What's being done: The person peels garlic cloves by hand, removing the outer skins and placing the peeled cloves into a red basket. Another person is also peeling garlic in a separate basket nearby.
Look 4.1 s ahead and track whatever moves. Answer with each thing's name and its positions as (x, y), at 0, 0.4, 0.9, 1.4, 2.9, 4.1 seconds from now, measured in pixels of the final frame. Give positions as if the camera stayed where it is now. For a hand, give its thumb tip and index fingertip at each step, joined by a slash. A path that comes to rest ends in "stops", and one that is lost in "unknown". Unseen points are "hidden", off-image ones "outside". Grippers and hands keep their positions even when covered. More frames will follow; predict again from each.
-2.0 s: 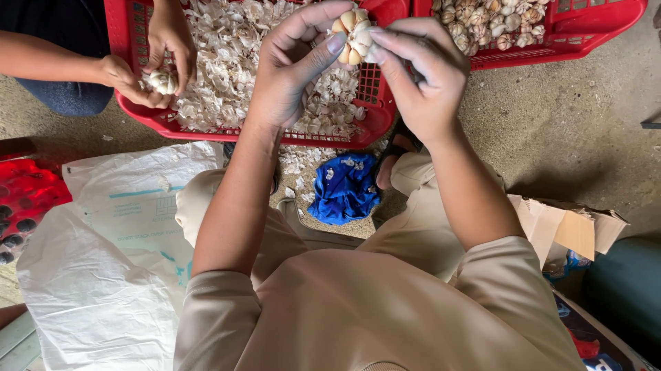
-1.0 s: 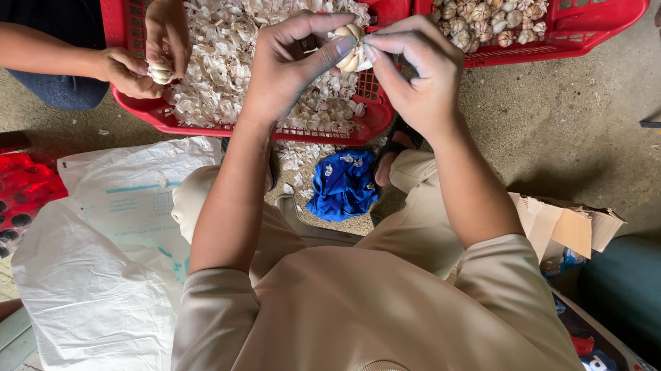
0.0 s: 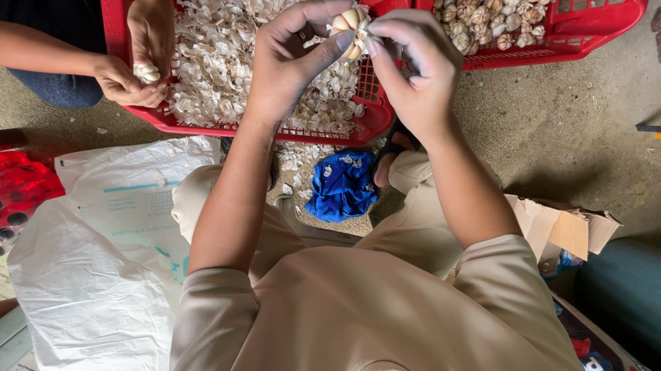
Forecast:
garlic bulb with exposed tan cloves: (351, 32) (351, 28) (353, 28) (356, 30) (358, 29) (369, 43)
left hand: (349, 40)/(348, 9) (352, 39)/(345, 9) (358, 43)/(349, 14) (359, 45)/(352, 13) (358, 50)/(350, 9) (359, 58)/(365, 17)
right hand: (376, 35)/(373, 27) (384, 32)/(381, 25) (384, 32)/(380, 28) (374, 34)/(380, 31) (376, 32)/(385, 15) (390, 18)/(396, 38)

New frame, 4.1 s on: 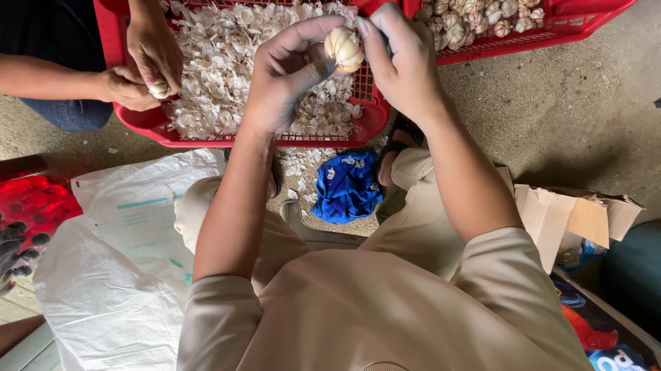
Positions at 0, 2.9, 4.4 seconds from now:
pair of white garlic bulbs: hidden (514, 3) (361, 72)
left hand: (336, 64)/(337, 24) (354, 84)/(352, 68) (363, 4)/(386, 18)
right hand: (363, 23)/(372, 41) outside (386, 8)/outside

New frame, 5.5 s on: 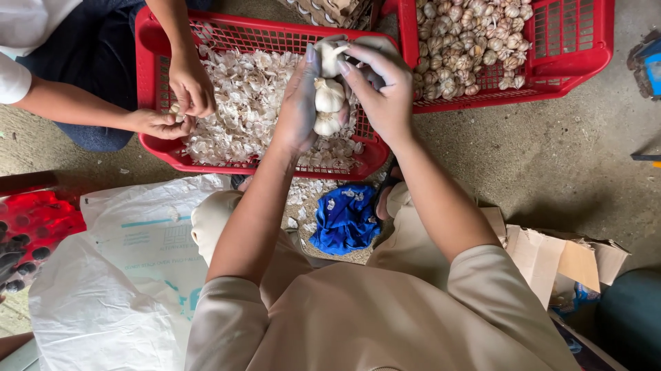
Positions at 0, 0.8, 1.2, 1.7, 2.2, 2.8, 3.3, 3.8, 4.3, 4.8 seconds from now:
white garlic bulb with long stem: (332, 57) (333, 61) (335, 60) (335, 56) (332, 59) (342, 61) (338, 63) (338, 59) (344, 63) (332, 54)
pair of white garlic bulbs: (328, 108) (324, 114) (321, 110) (323, 108) (323, 111) (325, 106) (320, 109) (323, 106) (330, 108) (314, 104)
left hand: (312, 59)/(333, 53) (319, 60)/(346, 52) (322, 58)/(344, 57) (323, 58)/(341, 35) (327, 64)/(330, 48) (328, 57)/(347, 50) (341, 69)/(342, 57) (338, 63)/(348, 50) (346, 68)/(357, 56) (316, 59)/(336, 52)
right hand: (342, 66)/(345, 48) (331, 79)/(352, 75) (332, 77)/(350, 73) (342, 70)/(357, 59) (315, 96)/(324, 92) (365, 62)/(368, 38) (367, 72)/(355, 58) (358, 77)/(357, 72) (357, 77)/(362, 86) (354, 74)/(363, 61)

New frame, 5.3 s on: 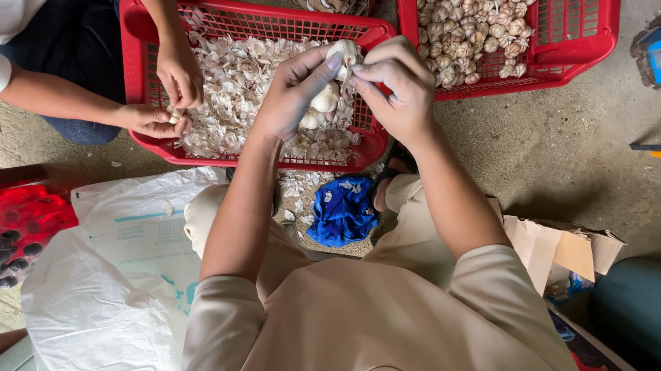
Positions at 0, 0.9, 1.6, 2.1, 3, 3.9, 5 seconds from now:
white garlic bulb with long stem: (344, 58) (343, 87) (339, 63) (330, 51) (331, 51) (338, 66) (339, 96)
pair of white garlic bulbs: (319, 106) (315, 123) (316, 110) (308, 104) (314, 104) (307, 111) (304, 125)
left hand: (339, 65)/(352, 52) (341, 87)/(355, 86) (331, 64)/(347, 57) (310, 53)/(337, 59) (324, 58)/(343, 59) (333, 71)/(351, 64) (340, 102)/(354, 91)
right hand: (349, 72)/(358, 72) (350, 98)/(359, 94) (347, 83)/(352, 71) (365, 52)/(377, 46) (349, 65)/(346, 57) (347, 81)/(352, 68) (347, 113)/(353, 103)

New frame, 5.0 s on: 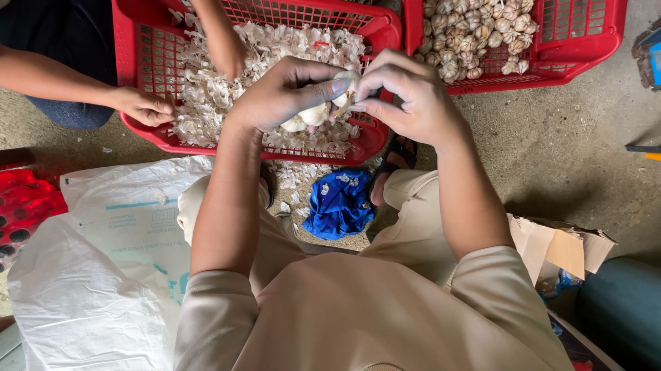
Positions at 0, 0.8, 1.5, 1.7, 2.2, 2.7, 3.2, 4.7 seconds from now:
white garlic bulb with long stem: (345, 86) (337, 80) (341, 74) (344, 73) (345, 43) (353, 42) (358, 67) (342, 38)
pair of white garlic bulbs: (307, 115) (302, 111) (305, 110) (306, 110) (318, 94) (328, 101) (327, 107) (318, 94)
left hand: (345, 93)/(361, 82) (341, 82)/(351, 75) (341, 77)/(355, 72) (341, 72)/(353, 64) (326, 41)/(344, 48) (343, 55)/(357, 28) (345, 60)/(362, 55) (327, 42)/(344, 3)
right hand: (352, 104)/(359, 94) (345, 96)/(351, 86) (342, 95)/(354, 85) (359, 74)/(370, 67) (351, 62)/(358, 53) (363, 55)/(367, 49) (374, 63)/(380, 58) (356, 76)/(369, 51)

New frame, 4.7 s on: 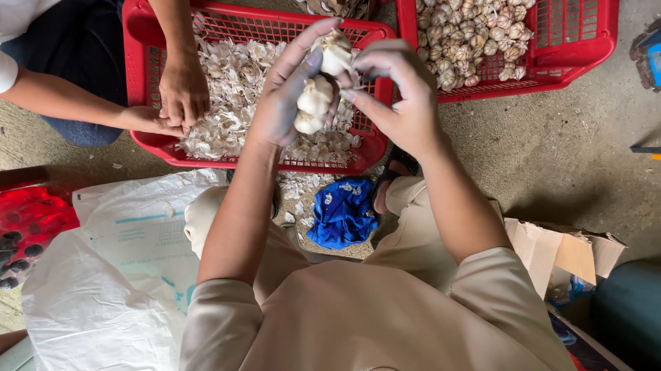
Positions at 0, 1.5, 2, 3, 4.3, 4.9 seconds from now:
white garlic bulb with long stem: (334, 54) (340, 43) (341, 46) (350, 55) (350, 60) (337, 59)
pair of white garlic bulbs: (313, 106) (322, 107) (322, 106) (324, 111) (325, 113) (319, 111)
left hand: (319, 58)/(334, 22) (336, 65)/(329, 20) (330, 60)/(330, 22) (342, 73)/(346, 34) (343, 77)/(347, 37) (340, 70)/(344, 32)
right hand: (348, 88)/(358, 65) (360, 70)/(359, 62) (376, 54)/(373, 67) (370, 65)/(370, 50) (376, 68)/(377, 57) (359, 76)/(365, 68)

